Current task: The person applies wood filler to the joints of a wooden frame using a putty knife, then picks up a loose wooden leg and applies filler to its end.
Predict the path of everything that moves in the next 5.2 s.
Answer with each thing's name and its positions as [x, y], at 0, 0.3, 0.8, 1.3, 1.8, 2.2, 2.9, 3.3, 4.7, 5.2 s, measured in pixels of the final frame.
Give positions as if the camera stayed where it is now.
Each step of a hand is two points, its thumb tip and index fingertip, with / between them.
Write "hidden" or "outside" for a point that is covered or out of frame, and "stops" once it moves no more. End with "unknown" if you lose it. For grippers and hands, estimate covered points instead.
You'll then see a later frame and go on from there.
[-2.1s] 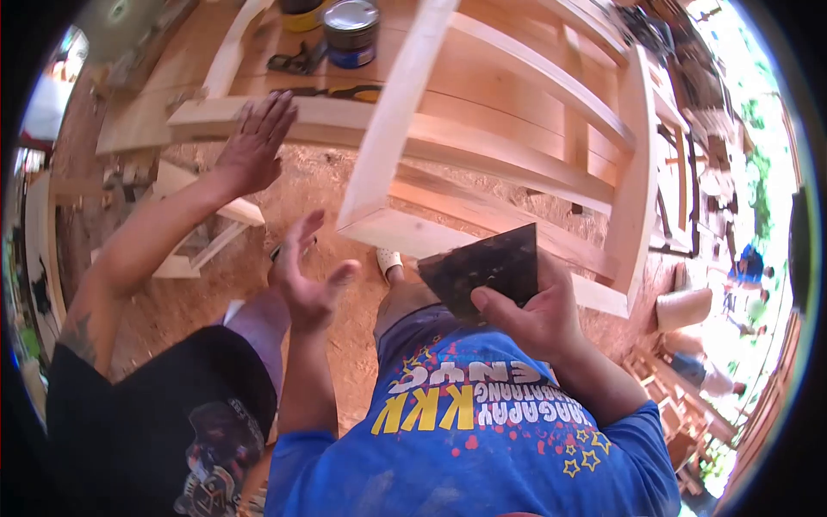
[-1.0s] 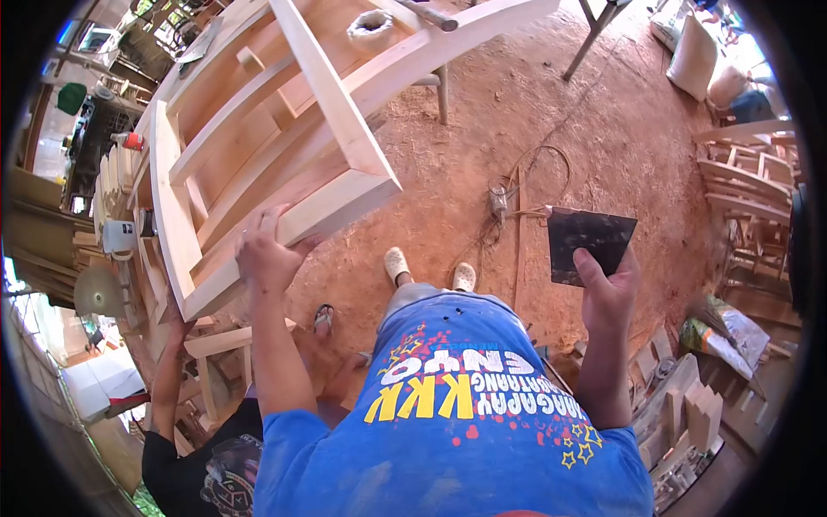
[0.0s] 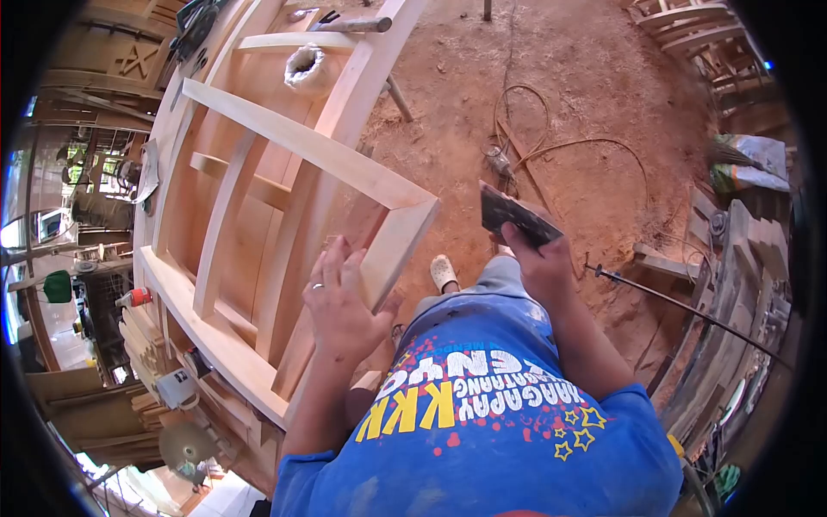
dark metal putty scraper: [514, 217] [538, 180] [556, 38] [562, 10] outside outside outside outside [323, 181] [398, 225]
small wooden board with pink filler: [298, 17] [298, 17] [298, 17] [298, 17] [299, 10] [291, 2] outside [541, 0] [287, 248] [276, 202]
left hand: [392, 301]/[357, 250] [395, 273]/[353, 233] [349, 42]/[310, 35] [302, 8]/[276, 6] [314, 23]/[281, 20] [309, 11]/[277, 6] [585, 3]/outside [604, 40]/outside [265, 264]/[277, 215] [262, 232]/[272, 196]
right hand: [506, 226]/[503, 206] [530, 194]/[525, 172] [562, 48]/[546, 29] [563, 15]/[556, 9] outside outside outside outside [324, 191]/[277, 207] [381, 252]/[318, 248]

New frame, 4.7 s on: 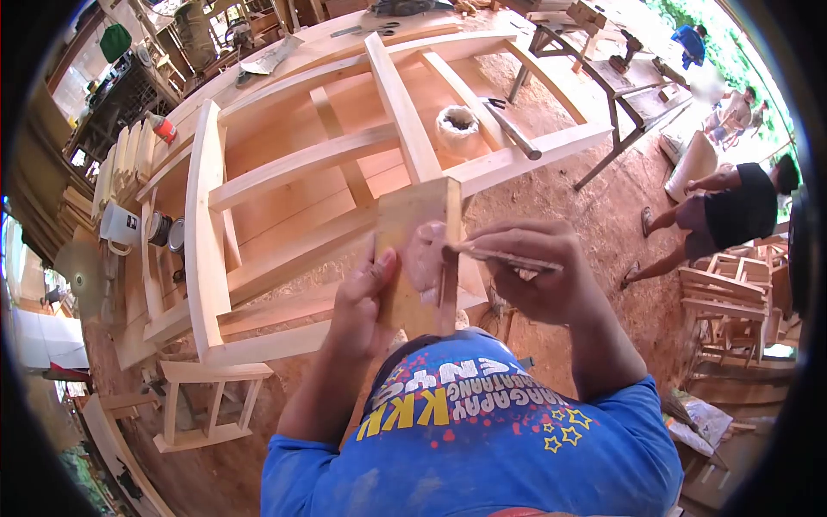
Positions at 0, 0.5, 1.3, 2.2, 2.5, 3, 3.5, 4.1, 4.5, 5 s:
dark metal putty scraper: [507, 258] [529, 313] [460, 300] [435, 279] [419, 264] [321, 260] [239, 256] [296, 279] [303, 196] [281, 238]
small wooden board with pink filler: [419, 258] [417, 220] [400, 239] [368, 224] [349, 230] [241, 309] [317, 414] [347, 398] [400, 482] outside
left hand: [391, 252]/[407, 224] [389, 224]/[405, 205] [374, 240]/[384, 220] [345, 234]/[333, 202] [321, 244]/[307, 215] [228, 335]/[215, 309] [313, 439]/[291, 420] [340, 421]/[317, 398] [399, 497]/[396, 495] outside
right hand: [495, 260]/[470, 244] [499, 317]/[484, 291] [455, 322]/[449, 280] [455, 298]/[431, 255] [437, 279]/[410, 246] [390, 265]/[368, 255] [233, 251]/[210, 229] [262, 275]/[249, 259] [281, 193]/[271, 181] [282, 256]/[281, 244]

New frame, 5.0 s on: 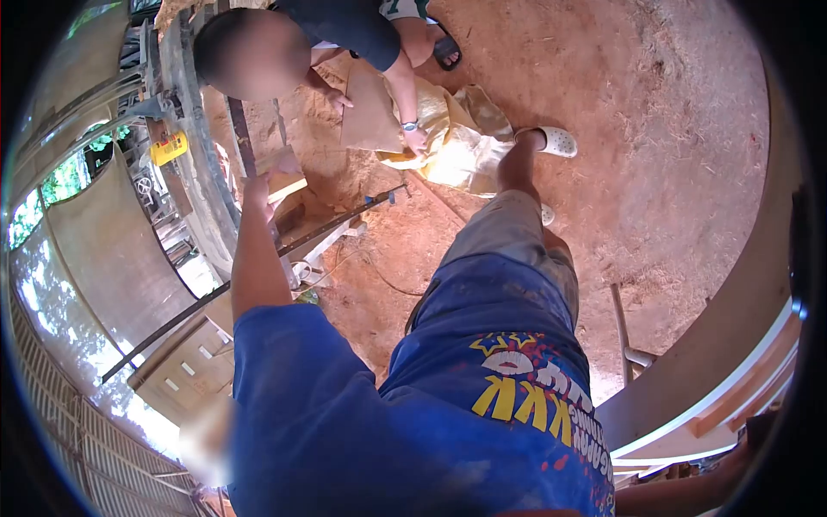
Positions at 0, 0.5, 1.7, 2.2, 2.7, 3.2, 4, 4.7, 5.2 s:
dark metal putty scraper: hidden hidden [604, 501] [622, 478] [628, 492] [685, 464] [653, 435] [648, 449] [640, 460]
small wooden board with pink filler: [278, 178] [354, 144] hidden [766, 375] [772, 358] hidden hidden hidden hidden
left hand: [268, 168]/[275, 171] [335, 144]/[345, 142] unknown

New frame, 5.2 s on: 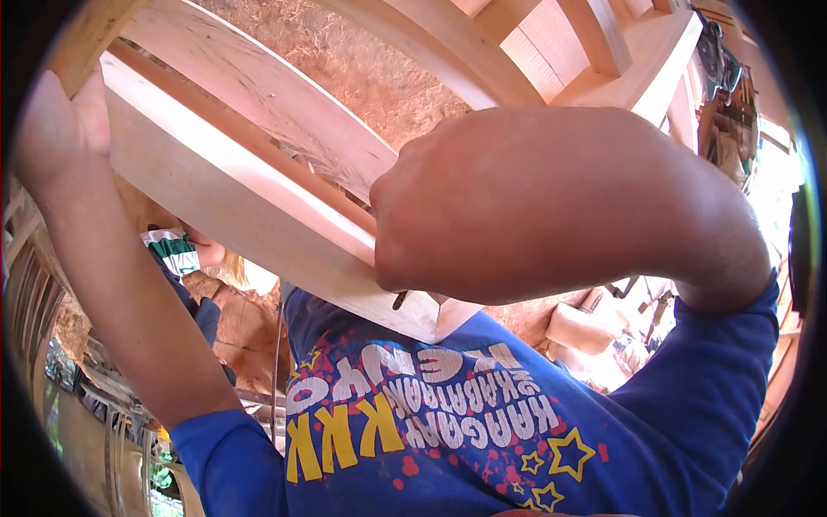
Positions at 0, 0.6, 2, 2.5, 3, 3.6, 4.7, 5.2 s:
dark metal putty scraper: [401, 299] [412, 213] [503, 280] [486, 332] [465, 312] [418, 335] [621, 352] [617, 364]
small wooden board with pink filler: [88, 36] outside hidden [139, 8] hidden hidden [568, 352] [588, 354]
right hand: [463, 228]/[451, 223] [451, 180]/[413, 172] [497, 341]/[473, 321] [515, 336]/[478, 324] [500, 351]/[464, 322] [444, 402]/[428, 363] [587, 379]/[621, 385] [586, 380]/[613, 380]

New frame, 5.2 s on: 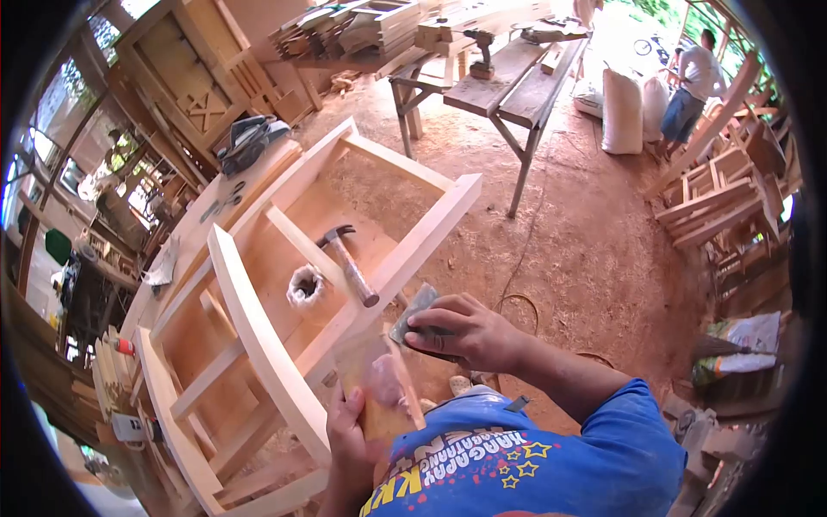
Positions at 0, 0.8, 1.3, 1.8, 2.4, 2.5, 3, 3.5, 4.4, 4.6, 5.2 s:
dark metal putty scraper: [419, 318] [421, 240] [438, 205] [431, 212] [418, 225] stops
small wooden board with pink filler: [377, 384] [346, 283] [371, 235] [321, 209] [319, 213] [319, 213] [319, 213] [319, 213] hidden hidden hidden
small wooden frame with curved rails: [226, 388] [226, 388] [226, 388] [226, 388] [226, 388] [226, 388] [245, 404] [242, 406] [257, 421] [257, 421] [197, 393]
left hand: [346, 388]/[355, 364] [329, 280]/[322, 271] [361, 230]/[357, 228] [311, 207]/[311, 206] [314, 206]/[306, 202] [291, 231]/[287, 225] [276, 494]/outside [291, 492]/[278, 500] outside outside outside
right hand: [446, 351]/[410, 344] [429, 240]/[429, 223] [443, 202]/[441, 190] [437, 210]/[435, 196] [425, 221]/[421, 200] [427, 220]/[422, 199] [321, 236]/[317, 227] [237, 363]/[227, 357] [177, 334]/[175, 322] [178, 335]/[175, 321] [186, 246]/[195, 231]

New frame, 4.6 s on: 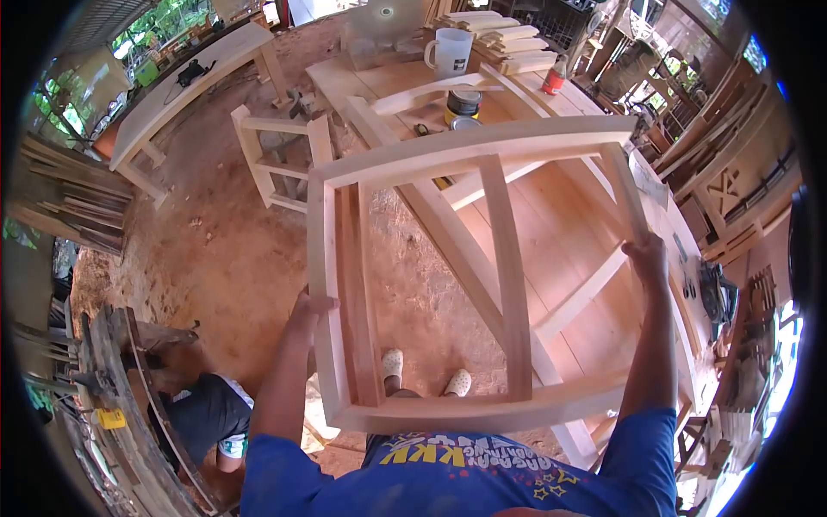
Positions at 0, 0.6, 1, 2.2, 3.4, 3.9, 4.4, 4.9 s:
small wooden frame with curved rails: [485, 278] [569, 259] [625, 299] [553, 334] [569, 307] [578, 313] [568, 303] [572, 304]
left hand: [334, 300]/[334, 285] [345, 214]/[358, 172] [413, 190]/[439, 147] [623, 203]/[634, 211] [630, 230]/[641, 233] [433, 294]/[451, 275] [440, 299]/[464, 275] [432, 294]/[450, 278]
right hand: [628, 246]/[638, 240] [723, 374]/[726, 391] [699, 458]/[691, 478] [508, 471]/[497, 485] [529, 403]/[504, 435] [526, 402]/[504, 424] [514, 407]/[491, 420] [599, 454]/[601, 468]

